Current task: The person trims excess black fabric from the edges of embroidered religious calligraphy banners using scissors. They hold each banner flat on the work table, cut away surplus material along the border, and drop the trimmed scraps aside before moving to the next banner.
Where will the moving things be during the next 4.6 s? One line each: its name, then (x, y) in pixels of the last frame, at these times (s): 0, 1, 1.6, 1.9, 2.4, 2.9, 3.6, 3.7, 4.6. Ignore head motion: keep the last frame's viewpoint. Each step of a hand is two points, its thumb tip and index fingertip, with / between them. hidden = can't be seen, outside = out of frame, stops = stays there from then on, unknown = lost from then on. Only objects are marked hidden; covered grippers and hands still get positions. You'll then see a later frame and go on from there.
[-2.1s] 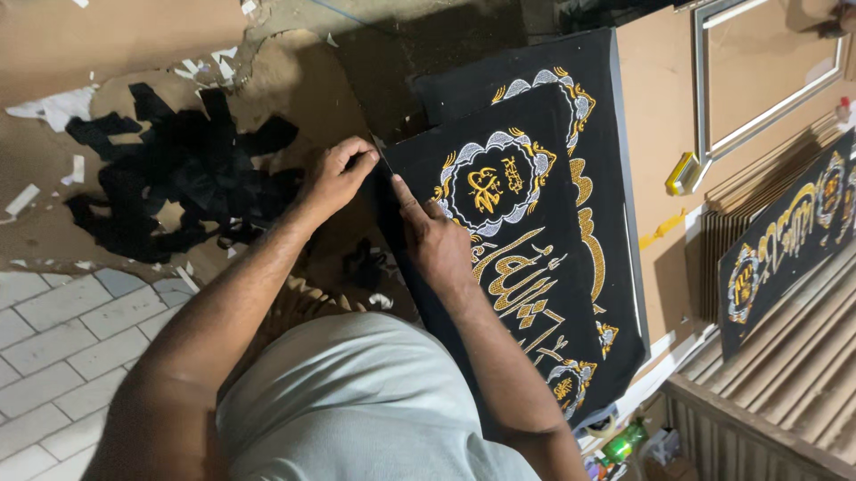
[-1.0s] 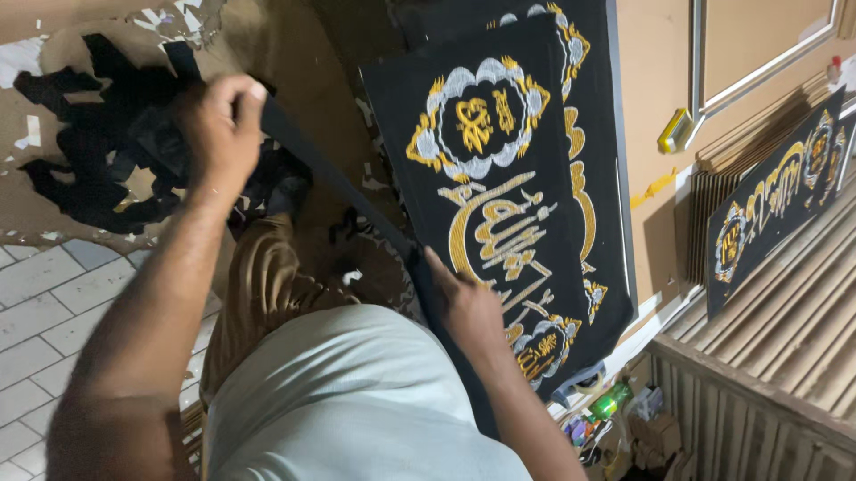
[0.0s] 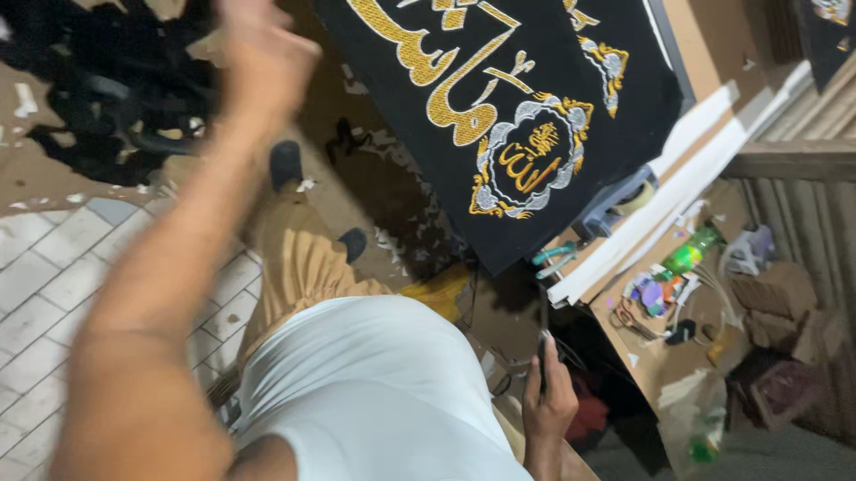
teal utility knife: (543, 350) (459, 147) outside outside (338, 129) (465, 246) (521, 189) (533, 204) (721, 76)
black calligraphy banner: (448, 60) (484, 3) outside outside outside outside outside outside outside
black calligraphy banner: (615, 67) (615, 67) (615, 67) (615, 67) (615, 67) (615, 67) (615, 67) (615, 67) outside
right hand: (535, 361)/(547, 337) (453, 179)/(469, 144) (276, 40)/outside (265, 28)/outside (376, 154)/(343, 116) (459, 267)/(479, 237) (493, 174)/(495, 186) (518, 179)/(521, 187) (715, 76)/(729, 62)

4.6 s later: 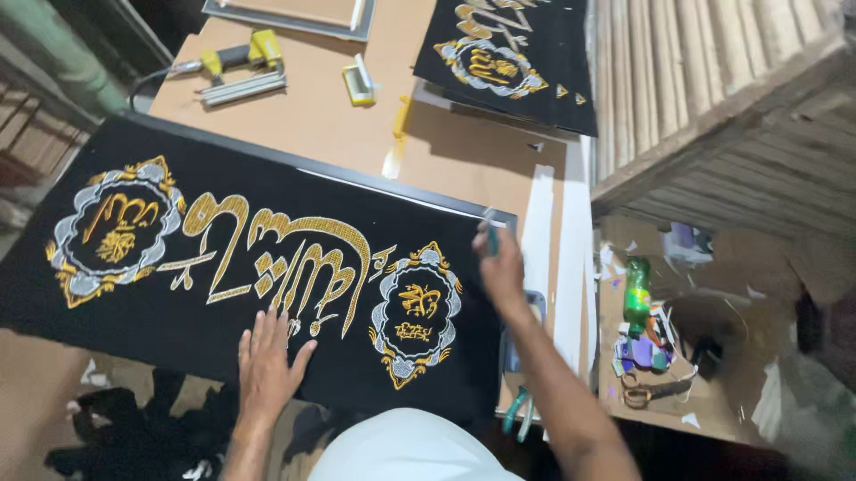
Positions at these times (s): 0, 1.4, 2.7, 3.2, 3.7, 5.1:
teal utility knife: (491, 237) (485, 389) (210, 342) outside outside outside
black calligraphy banner: (267, 261) (248, 270) (192, 315) (118, 337) (143, 327) (271, 332)
left hand: (312, 341)/(284, 310) outside outside outside outside unknown
right hand: (487, 239)/(487, 226) (465, 386)/(474, 387) (203, 367)/(215, 334) outside (18, 385)/(3, 373) outside

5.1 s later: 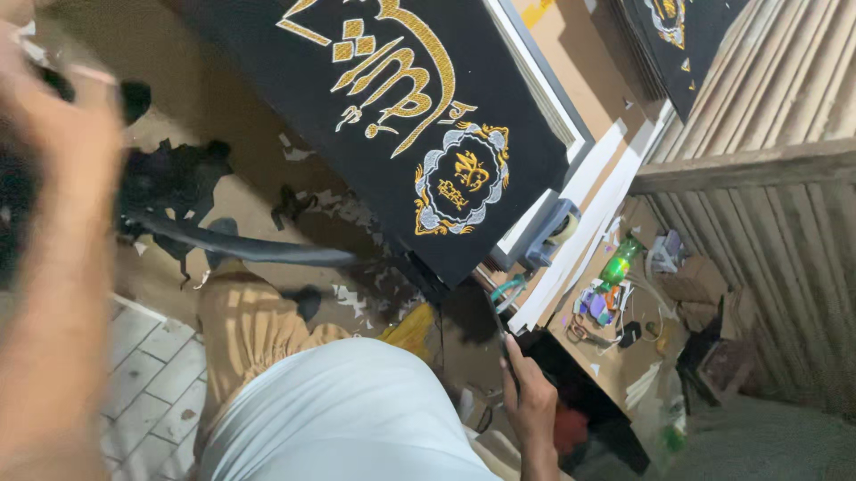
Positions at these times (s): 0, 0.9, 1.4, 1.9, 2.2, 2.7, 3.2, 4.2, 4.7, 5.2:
teal utility knife: (507, 350) (546, 399) (402, 250) (175, 125) (178, 129) (257, 222) (421, 394) (412, 191) outside outside
black calligraphy banner: (388, 80) (439, 70) (421, 131) (417, 102) (419, 103) (434, 122) (434, 122) (306, 100) (352, 96) (353, 70)
right hand: (503, 365)/(508, 336) (525, 406)/(556, 400) (389, 273)/(412, 245) (213, 177)/(179, 124) (211, 175)/(183, 130) (286, 255)/(261, 217) (413, 401)/(424, 370) (403, 198)/(426, 183) (206, 5)/outside outside

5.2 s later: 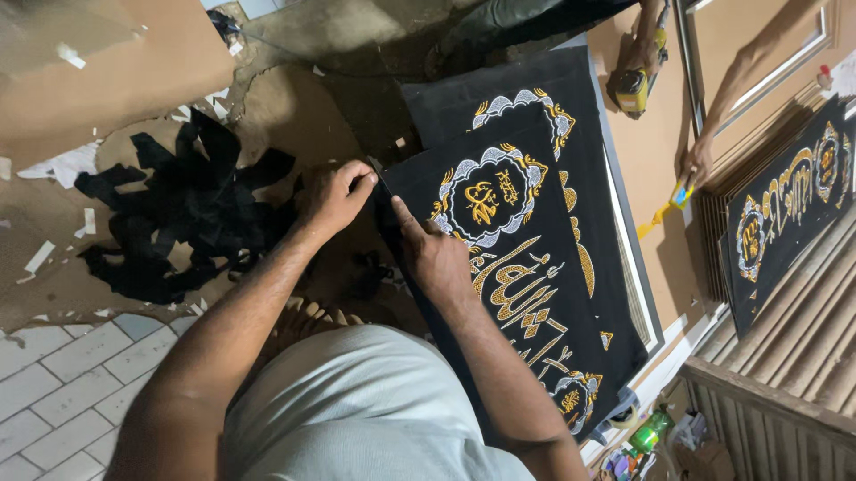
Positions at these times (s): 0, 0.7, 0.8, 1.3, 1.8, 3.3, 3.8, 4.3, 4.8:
teal utility knife: (389, 194) (430, 295) (439, 315) (467, 396) outside (456, 351) (404, 320) (423, 392) (499, 480)
black calligraphy banner: (515, 287) (504, 294) (504, 294) (504, 294) (504, 294) (565, 325) (561, 325) (793, 201) (793, 201)
left hand: (382, 167)/(377, 171) (347, 163)/(344, 165) (311, 167)/(308, 169) unknown
right hand: (405, 233)/(394, 195) (453, 331)/(436, 287) (460, 347)/(443, 305) (480, 425)/(473, 391) outside (454, 377)/(464, 350) (417, 357)/(411, 324) (443, 428)/(431, 392) outside

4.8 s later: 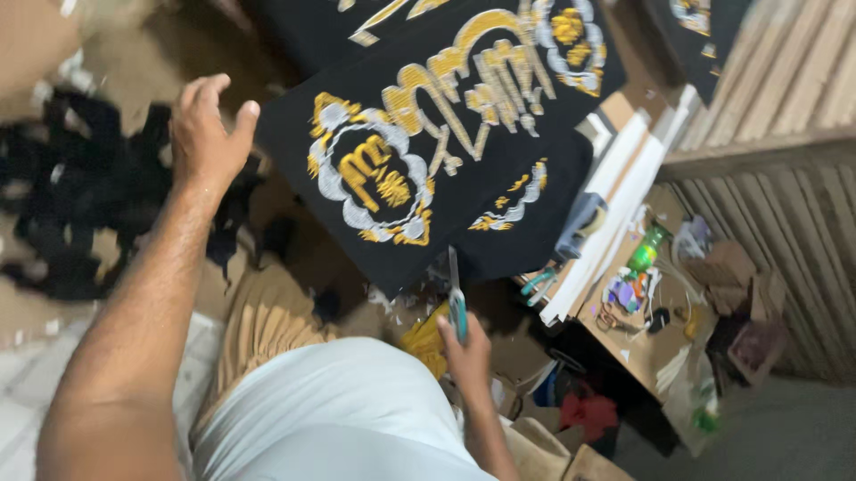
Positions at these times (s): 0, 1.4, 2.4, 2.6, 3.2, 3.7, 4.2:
teal utility knife: (457, 307) (676, 100) (484, 168) (469, 129) outside outside (176, 4)
black calligraphy banner: (388, 20) (412, 56) (390, 88) (396, 82) (386, 63) (391, 73) (397, 74)
left hand: (258, 103)/(224, 71) (429, 110)/(421, 63) outside outside outside outside outside
right hand: (439, 322)/(447, 320) (660, 99)/(670, 98) (476, 173)/(495, 150) (450, 128)/(461, 123) outside outside (215, 27)/(184, 6)

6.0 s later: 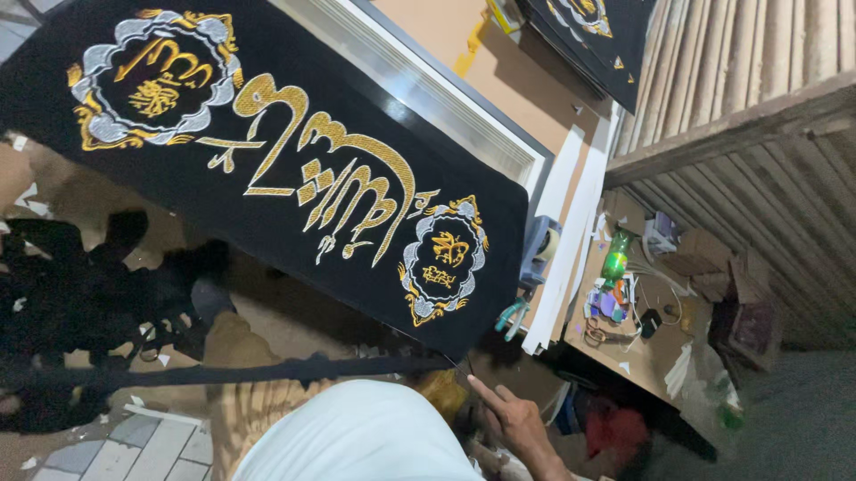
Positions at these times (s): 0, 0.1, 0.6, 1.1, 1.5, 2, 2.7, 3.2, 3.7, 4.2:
teal utility knife: (465, 377) (474, 391) (528, 448) (515, 416) (424, 334) (199, 221) (182, 222) (281, 305) (447, 436) (441, 375)
black calligraphy banner: (294, 160) (294, 160) (320, 163) (396, 161) (405, 186) (407, 171) (407, 170) (411, 178) (411, 178) (398, 177)
black fabric strip: hidden hidden hidden hidden hidden hidden hidden (206, 303) (176, 351) hidden
right hand: (486, 408)/(473, 377) (487, 417)/(481, 387) (518, 452)/(535, 435) (502, 423)/(523, 404) (414, 342)/(428, 317) (227, 251)/(203, 214) (198, 230)/(178, 211) (306, 324)/(281, 297) (444, 436)/(431, 414) (438, 389)/(442, 355)

